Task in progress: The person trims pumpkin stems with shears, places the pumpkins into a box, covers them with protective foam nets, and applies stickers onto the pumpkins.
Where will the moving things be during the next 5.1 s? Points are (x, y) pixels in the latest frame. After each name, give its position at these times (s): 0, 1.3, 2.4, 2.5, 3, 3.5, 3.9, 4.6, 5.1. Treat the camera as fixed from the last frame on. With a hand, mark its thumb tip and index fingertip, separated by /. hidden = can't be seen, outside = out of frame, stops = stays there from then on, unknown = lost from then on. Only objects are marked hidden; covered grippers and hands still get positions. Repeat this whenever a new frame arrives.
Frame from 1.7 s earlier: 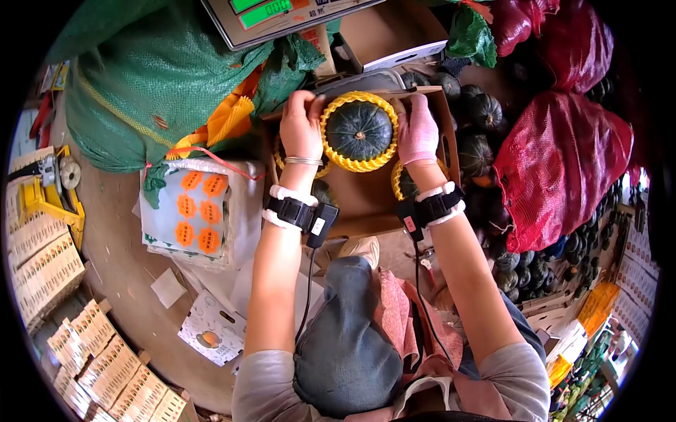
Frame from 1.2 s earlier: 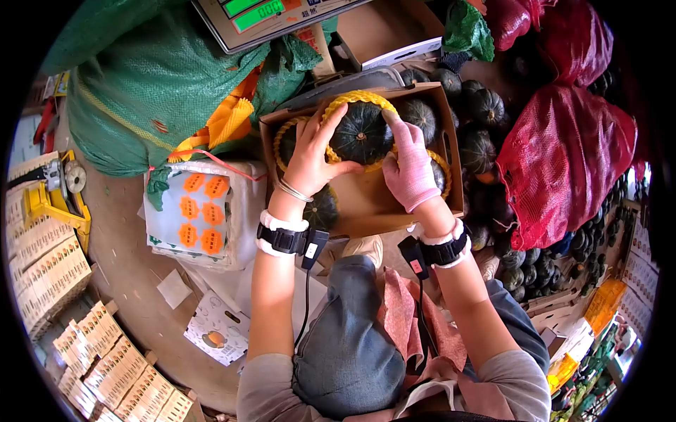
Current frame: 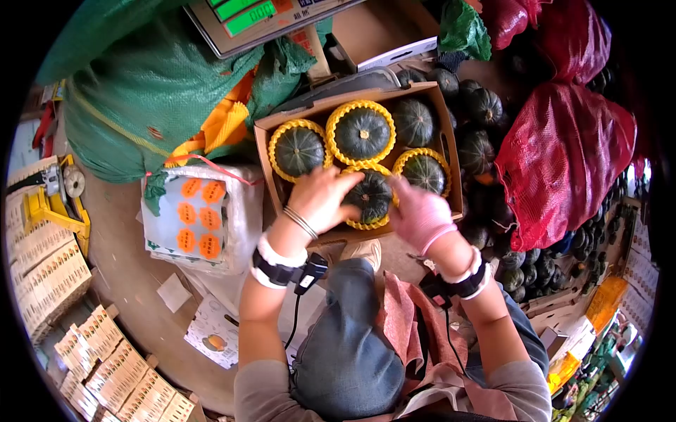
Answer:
dark green pumpkin: (413, 122) (413, 122) (413, 122) (413, 122) (413, 122) (419, 204) (372, 219) (370, 211) (368, 209)
yellow foam net: hidden (236, 139) (369, 269) (365, 271) (375, 284) (417, 221) (372, 219) (368, 182) (364, 175)
left hand: (348, 202)/(362, 162) (253, 153)/(238, 146) (342, 265)/(351, 245) (353, 270)/(358, 254) (361, 272)/(363, 267) (410, 195)/(404, 185) (356, 205)/(349, 198) (340, 182)/(333, 180) (346, 205)/(353, 185)
right hand: (398, 209)/(392, 176) (382, 246)/(391, 231) (391, 273)/(373, 261) (373, 271)/(360, 255) (411, 294)/(391, 286) (442, 222)/(438, 213) (405, 212)/(403, 202) (404, 176)/(407, 171) (401, 211)/(388, 179)

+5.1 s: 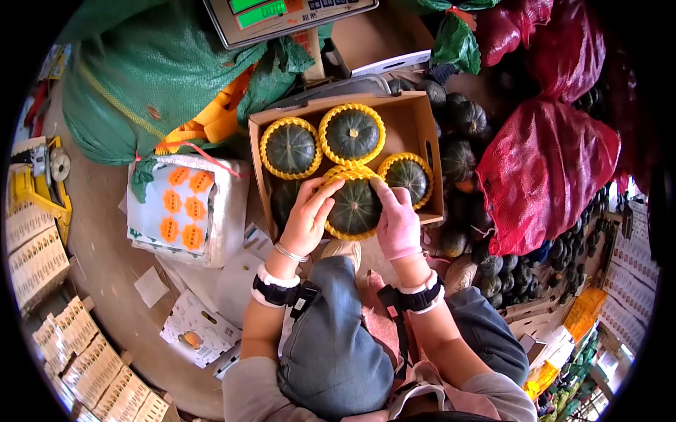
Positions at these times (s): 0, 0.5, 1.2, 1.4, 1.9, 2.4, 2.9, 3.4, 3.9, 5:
dark green pumpkin: (354, 206) (374, 198) (410, 120) (412, 119) (405, 126) stops
yellow foam net: (353, 173) (362, 195) (391, 117) (392, 119) (386, 126) (383, 132) stops
yellow foam net: hidden hidden hidden hidden hidden hidden (335, 233) (351, 215) (349, 258) (303, 225)
left hand: (334, 201)/(342, 182) (344, 249)/(335, 173) (374, 145)/(366, 114) (371, 146)/(364, 115) (375, 150)/(366, 116) (225, 125)/(211, 119) (342, 276)/(336, 256) (334, 235)/(334, 227) (334, 256)/(335, 249) (305, 193)/(302, 187)
right hand: (386, 210)/(375, 179) (374, 220)/(413, 171) (392, 141)/(407, 97) (392, 142)/(407, 99) (387, 150)/(393, 103) (408, 161)/(433, 128) (318, 297)/(340, 255) (359, 239)/(369, 225) (353, 257)/(343, 240) (311, 213)/(305, 213)

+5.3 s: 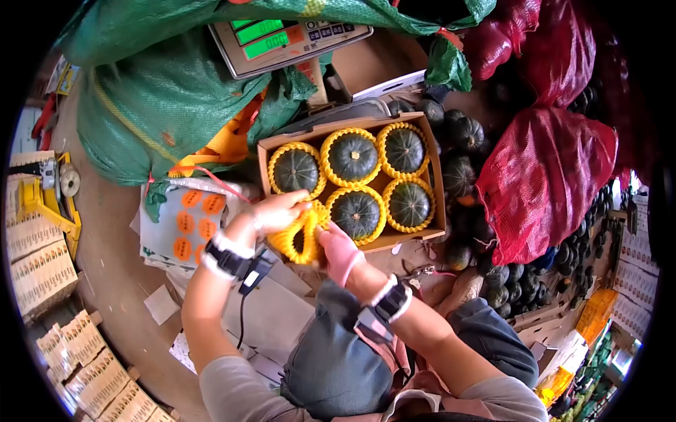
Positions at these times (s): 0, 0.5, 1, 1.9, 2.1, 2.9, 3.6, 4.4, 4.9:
dark green pumpkin: (301, 234) (351, 235) (351, 231) (350, 220) (350, 221) (300, 250) (301, 234) (301, 225) (309, 224)
yellow foam net: (299, 232) (350, 218) (348, 205) (325, 226) (324, 228) (299, 249) (291, 239) (291, 207) (286, 223)
sheet of orange stickers: (190, 224) (190, 224) (190, 224) (190, 224) (190, 224) (190, 224) (190, 224) (190, 224) (197, 212)
left hand: (308, 205)/(305, 206) (325, 207)/(326, 203) (323, 202)/(313, 197) (335, 247)/(330, 197) (337, 254)/(329, 200) (278, 268)/(283, 222) (282, 256)/(274, 238) (228, 254)/(206, 252) (181, 235)/(170, 241)
right hand: (315, 225)/(309, 218) (375, 211)/(374, 202) (384, 208)/(391, 197) (381, 233)/(374, 195) (375, 241)/(376, 193) (298, 290)/(309, 207) (308, 263)/(287, 216) (299, 242)/(284, 210) (458, 289)/(463, 273)

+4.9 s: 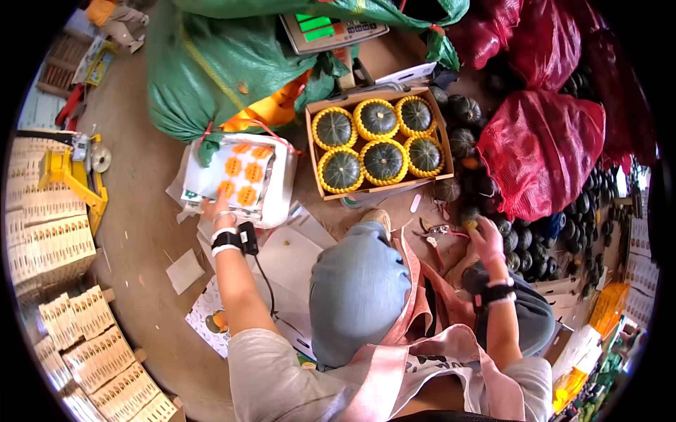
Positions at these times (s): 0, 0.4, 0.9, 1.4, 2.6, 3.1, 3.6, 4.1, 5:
sheet of green stickers: hidden (233, 194) hidden hidden hidden hidden hidden (213, 197) (144, 174)
left hand: (224, 186)/(210, 196) (218, 190)/(217, 185) (237, 179)/(211, 165) (462, 166)/(466, 133) (515, 262)/(525, 246) (510, 266)/(516, 253) (265, 192)/(262, 182) (219, 210)/(222, 219) (131, 195)/(133, 192)
right hand: (470, 230)/(473, 215) (464, 264)/(468, 247) (485, 288)/(497, 267) (545, 335)/(547, 337) (540, 333)/(539, 332) (527, 318)/(531, 314) (536, 290)/(540, 285) (547, 263)/(555, 260) (536, 278)/(550, 270)

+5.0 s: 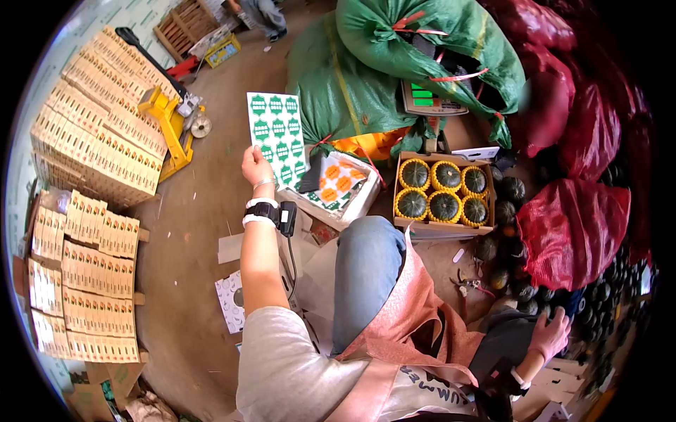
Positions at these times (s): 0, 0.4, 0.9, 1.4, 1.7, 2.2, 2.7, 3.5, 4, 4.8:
sheet of green stickers: (277, 137) (405, 137) (461, 265) (460, 272) (450, 244) (377, 145) (364, 194) (369, 206) (391, 212) (387, 219)
green sticker: hidden hidden hidden hidden hidden (426, 197) (410, 202) stops
left hand: (257, 146)/(258, 146) (360, 165)/(362, 162) (465, 254)/(465, 240) (463, 256)/(461, 254) (454, 214)/(451, 213) (330, 114)/(343, 116) (339, 168)/(339, 176) (362, 196)/(364, 199) (375, 206)/(372, 208) (362, 225)/(373, 232)
right hand: (546, 311)/(559, 307) (498, 257)/(537, 220) (487, 262)/(490, 252) (484, 265)/(488, 252) (474, 246)/(469, 238) (436, 197)/(438, 186) (410, 204)/(417, 191) (390, 214)/(383, 196) (401, 221)/(397, 210) (442, 209)/(445, 193)

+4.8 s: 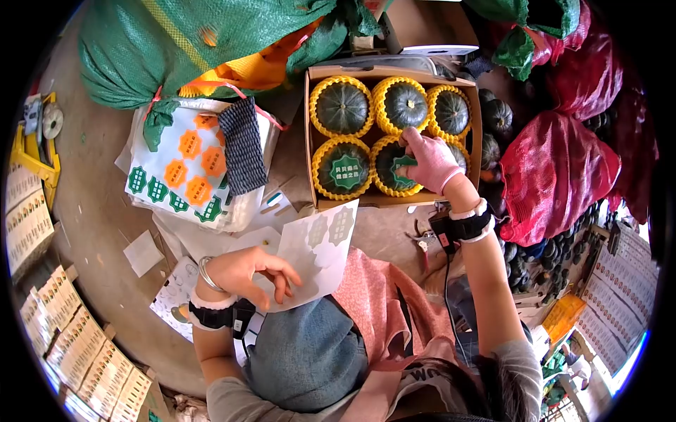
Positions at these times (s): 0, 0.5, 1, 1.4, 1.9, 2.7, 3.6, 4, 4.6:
sheet of green stickers: (314, 256) (320, 249) (308, 218) (318, 218) (305, 207) (301, 226) (276, 202) (285, 180) (339, 208)
green sticker: hidden hidden hidden (392, 228) (359, 203) (352, 114) (340, 105) stops
left hand: (275, 305)/(296, 285) (273, 296)/(290, 283) (267, 204)/(281, 190) (281, 204)/(276, 209) (262, 194)/(262, 201) (269, 212)/(266, 216) (230, 186)/(241, 177) (210, 179)/(188, 151) (288, 199)/(279, 196)
right hand: (401, 172)/(405, 141) (392, 173)/(405, 157) (386, 240)/(362, 204) (393, 234)/(386, 213) (381, 204)/(360, 176) (364, 103)/(366, 79) (373, 181)/(342, 111) (366, 197)/(362, 166) (409, 189)/(406, 179)

